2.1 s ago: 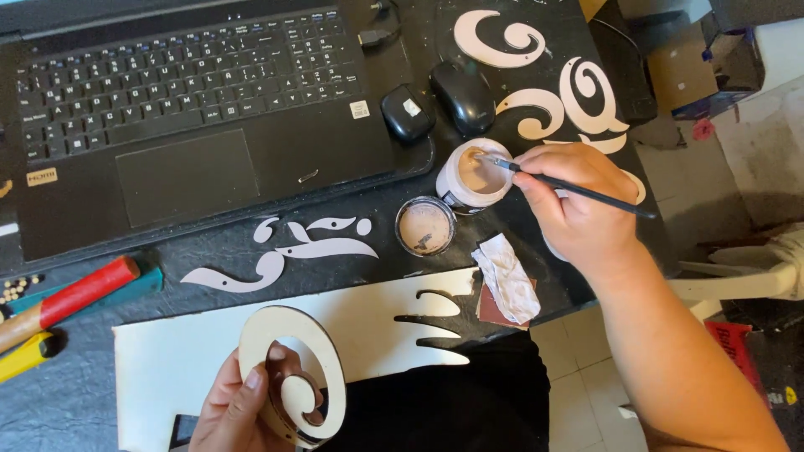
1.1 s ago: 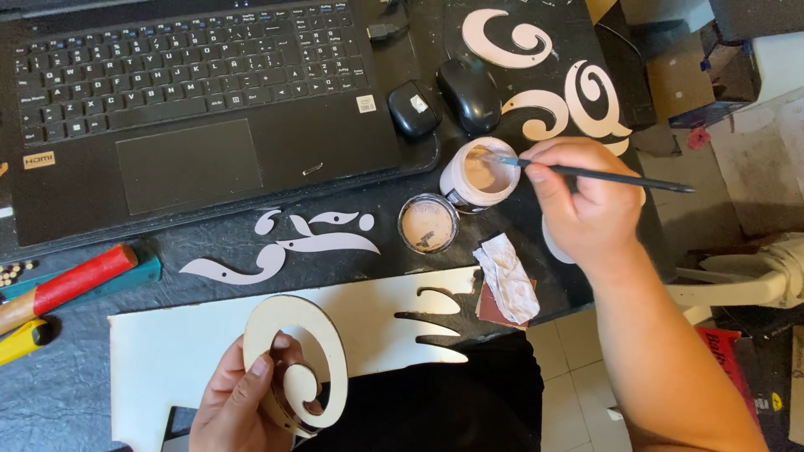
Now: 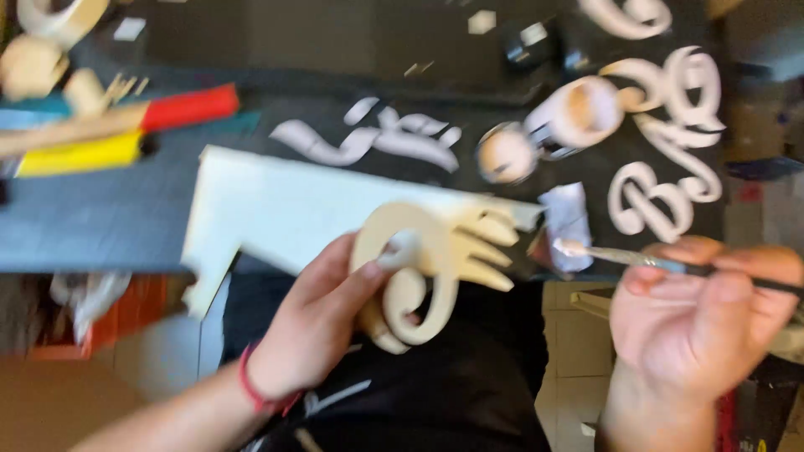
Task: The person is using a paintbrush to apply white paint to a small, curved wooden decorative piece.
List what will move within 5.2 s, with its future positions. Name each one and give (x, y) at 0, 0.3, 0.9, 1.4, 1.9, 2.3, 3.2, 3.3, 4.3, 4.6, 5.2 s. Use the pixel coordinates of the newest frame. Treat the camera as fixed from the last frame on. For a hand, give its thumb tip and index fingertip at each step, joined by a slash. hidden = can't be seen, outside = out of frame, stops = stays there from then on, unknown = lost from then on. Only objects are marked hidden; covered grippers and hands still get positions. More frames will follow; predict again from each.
curled wooden letter O: (406, 274) (400, 330) outside outside outside outside outside outside outside outside outside
black-handled paintbrush: (697, 269) (630, 405) outside outside outside outside outside outside outside outside outside
left hand: (379, 264)/(397, 243) (375, 341)/(396, 326) outside outside outside outside outside outside outside outside outside
right hand: (729, 282)/(732, 265) (635, 430)/(668, 396) outside outside outside outside outside outside outside outside outside

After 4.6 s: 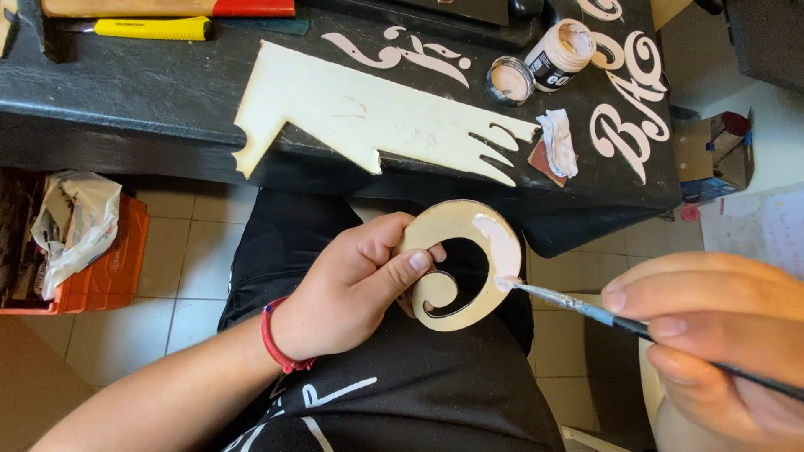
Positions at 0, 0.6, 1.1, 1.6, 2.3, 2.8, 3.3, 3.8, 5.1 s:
curled wooden letter O: (461, 265) (453, 259) (442, 261) (444, 262) (445, 249) (428, 235) (434, 289) (435, 294) (427, 273)
black-handled paintbrush: (660, 335) (673, 296) (628, 336) (615, 350) (618, 362) (622, 352) (549, 369) (563, 364) (572, 364)
left hand: (428, 257)/(440, 261) (422, 254)/(400, 278) (422, 252)/(395, 283) (423, 254)/(399, 284) (416, 245)/(425, 260) (406, 240)/(418, 238) (426, 320)/(421, 302) (428, 320)/(417, 311) (423, 300)/(411, 295)
right hand: (673, 360)/(660, 327) (729, 320)/(707, 289) (618, 351)/(617, 318) (593, 362)/(586, 328) (621, 385)/(612, 345) (612, 334)/(643, 348) (522, 371)/(531, 347) (514, 349)/(522, 329) (540, 355)/(544, 334)

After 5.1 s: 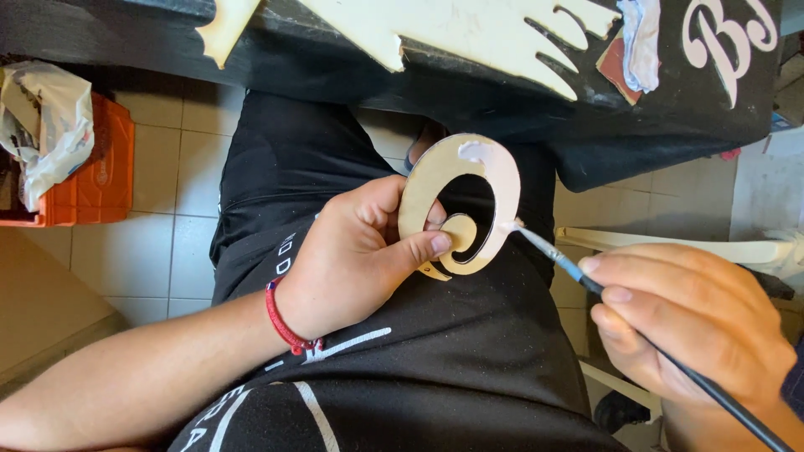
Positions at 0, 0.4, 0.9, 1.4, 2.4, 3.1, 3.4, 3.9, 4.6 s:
curled wooden letter O: (459, 206) (454, 191) (459, 185) (458, 177) (475, 191) (455, 174) (448, 144) (461, 162) (447, 180)
black-handled paintbrush: (647, 336) (578, 359) (574, 357) (627, 343) (726, 275) outside outside outside outside
left hand: (450, 240)/(436, 233) (446, 228)/(431, 216) (450, 221)/(432, 215) (450, 215)/(431, 207) (461, 225)/(447, 213) (428, 130)/(441, 123) (403, 85)/(426, 68) (396, 101)/(410, 116) (402, 104)/(442, 107)
right hand: (602, 319)/(611, 295) (545, 369)/(563, 349) (542, 375)/(563, 348) (582, 340)/(590, 317) (752, 319)/(765, 276) outside outside outside outside

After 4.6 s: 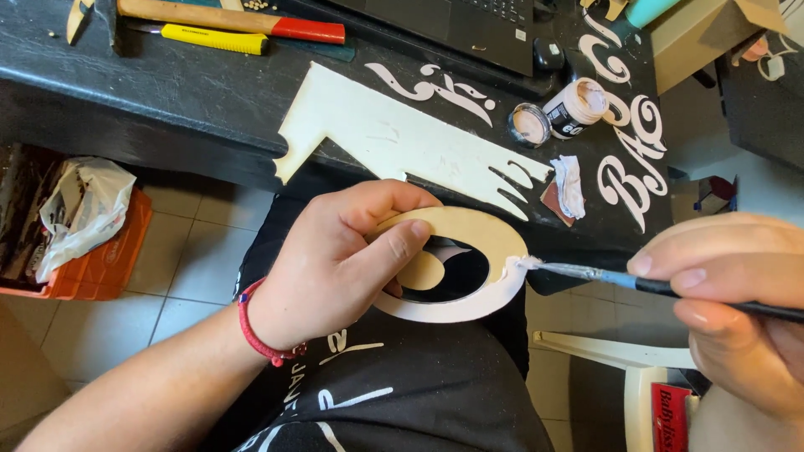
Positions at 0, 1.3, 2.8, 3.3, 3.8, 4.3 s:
curled wooden letter O: (446, 264) (441, 290) (432, 273) stops
black-handled paintbrush: (678, 290) (627, 349) (641, 339) (628, 344) (631, 357) (603, 380)
left hand: (424, 223)/(443, 225) (417, 245)/(441, 257) (405, 231)/(427, 247) (402, 230)/(430, 241) stops
right hand: (703, 303)/(690, 287) (612, 377)/(571, 328) (651, 332)/(637, 310) (619, 355)/(616, 317) (622, 373)/(617, 332) (598, 396)/(594, 374)

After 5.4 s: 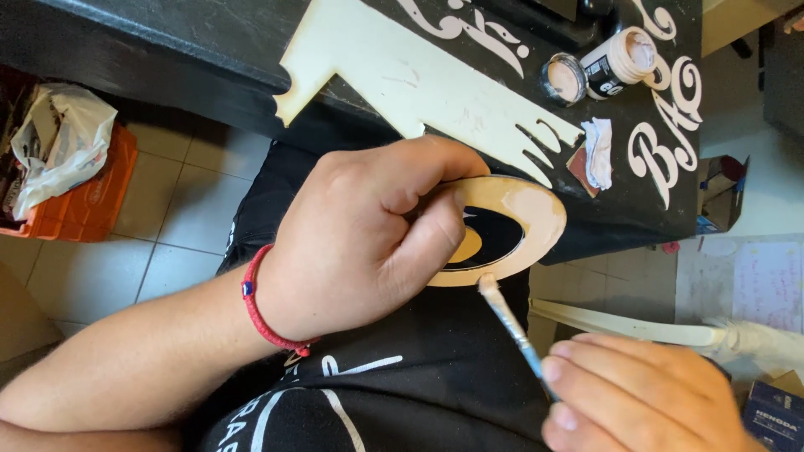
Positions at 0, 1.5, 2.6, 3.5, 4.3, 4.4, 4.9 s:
curled wooden letter O: (485, 231) (520, 145) (497, 168) (438, 123) (434, 122) stops
black-handled paintbrush: (553, 392) (667, 388) (692, 329) (607, 167) (568, 95) (565, 85) (567, 147)
left hand: (440, 194)/(481, 194) (464, 178)/(464, 174) (491, 228)/(472, 210) (437, 156)/(413, 165) (456, 158)/(463, 188) stops
right hand: (549, 401)/(551, 382) (662, 410)/(650, 399) (680, 309)/(688, 306) (587, 155)/(594, 152) (526, 97)/(528, 98) (519, 89)/(520, 91) (516, 149)/(523, 139)

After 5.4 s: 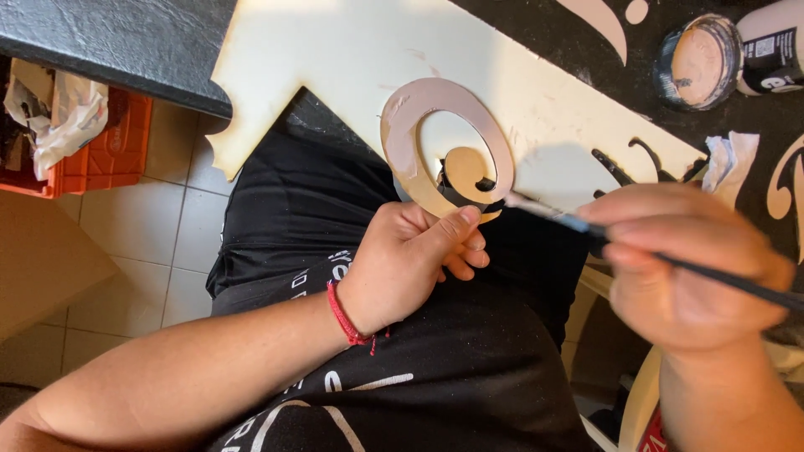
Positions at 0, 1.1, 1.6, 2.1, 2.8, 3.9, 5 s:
black-handled paintbrush: (660, 256) (609, 281) (611, 132) (603, 254) (605, 159) (604, 128) (609, 190)
right hand: (619, 246)/(629, 234) (516, 239)/(524, 221) (541, 126)/(559, 126) (514, 221)/(522, 208) (573, 142)/(570, 136) (560, 114)/(572, 113) (586, 179)/(590, 164)

